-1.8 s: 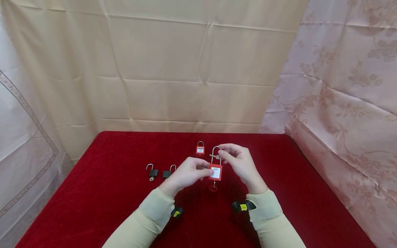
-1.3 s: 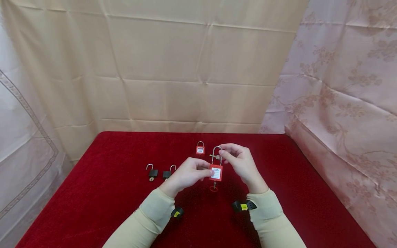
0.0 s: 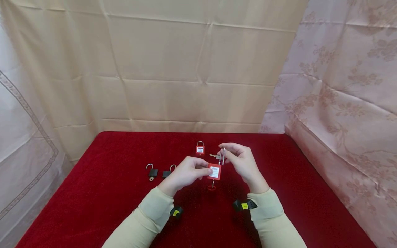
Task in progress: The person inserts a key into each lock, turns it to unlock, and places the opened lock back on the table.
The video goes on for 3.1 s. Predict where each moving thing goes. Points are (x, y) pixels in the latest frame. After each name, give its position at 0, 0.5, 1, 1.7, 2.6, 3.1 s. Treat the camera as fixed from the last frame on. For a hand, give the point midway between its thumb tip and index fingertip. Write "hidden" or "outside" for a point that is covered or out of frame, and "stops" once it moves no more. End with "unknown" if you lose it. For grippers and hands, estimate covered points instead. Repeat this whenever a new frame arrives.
red padlock with ringed key: (214, 171) (212, 169) (212, 166) (210, 165) (204, 161) (199, 162)
left hand: (212, 169) (211, 167) (209, 165) (208, 163) (202, 160) (197, 161)

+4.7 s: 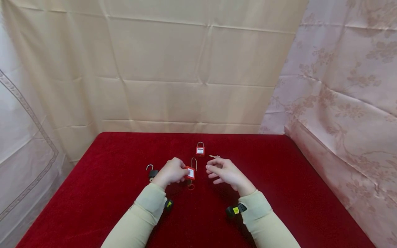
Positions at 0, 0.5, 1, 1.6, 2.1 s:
left hand: (189, 173) (187, 174) (184, 173) (185, 155) (179, 145)
right hand: (208, 166) (207, 168) (207, 167) (216, 153) (224, 147)

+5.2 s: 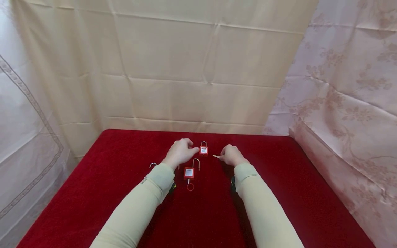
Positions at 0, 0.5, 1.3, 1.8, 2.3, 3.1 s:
small metal key: (217, 156) (218, 156) (225, 149) (232, 143) (235, 146) (238, 147)
left hand: (196, 147) (198, 150) (202, 148) (203, 147) (201, 150) (204, 142)
right hand: (221, 158) (222, 159) (225, 154) (232, 148) (234, 152) (237, 151)

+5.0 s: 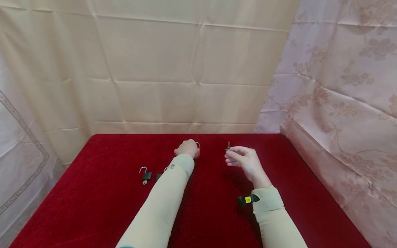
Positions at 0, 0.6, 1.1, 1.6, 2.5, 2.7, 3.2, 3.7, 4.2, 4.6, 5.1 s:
red padlock with white label: (198, 149) (202, 148) (203, 149) (202, 141) (198, 145) (197, 149) (194, 151) stops
small metal key: (228, 147) (229, 147) (230, 147) (231, 146) (227, 146) (226, 146) (225, 147) (219, 151) (209, 160) (198, 168) (194, 171)
left hand: (195, 150) (200, 152) (200, 153) (200, 142) (197, 145) (195, 148) (193, 149) stops

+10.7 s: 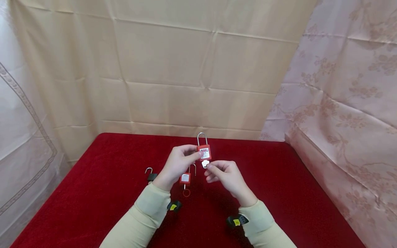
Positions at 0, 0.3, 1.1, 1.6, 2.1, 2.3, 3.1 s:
right hand: (207, 167) (205, 168) (207, 166) (208, 168) (206, 168) (207, 165) (227, 152)

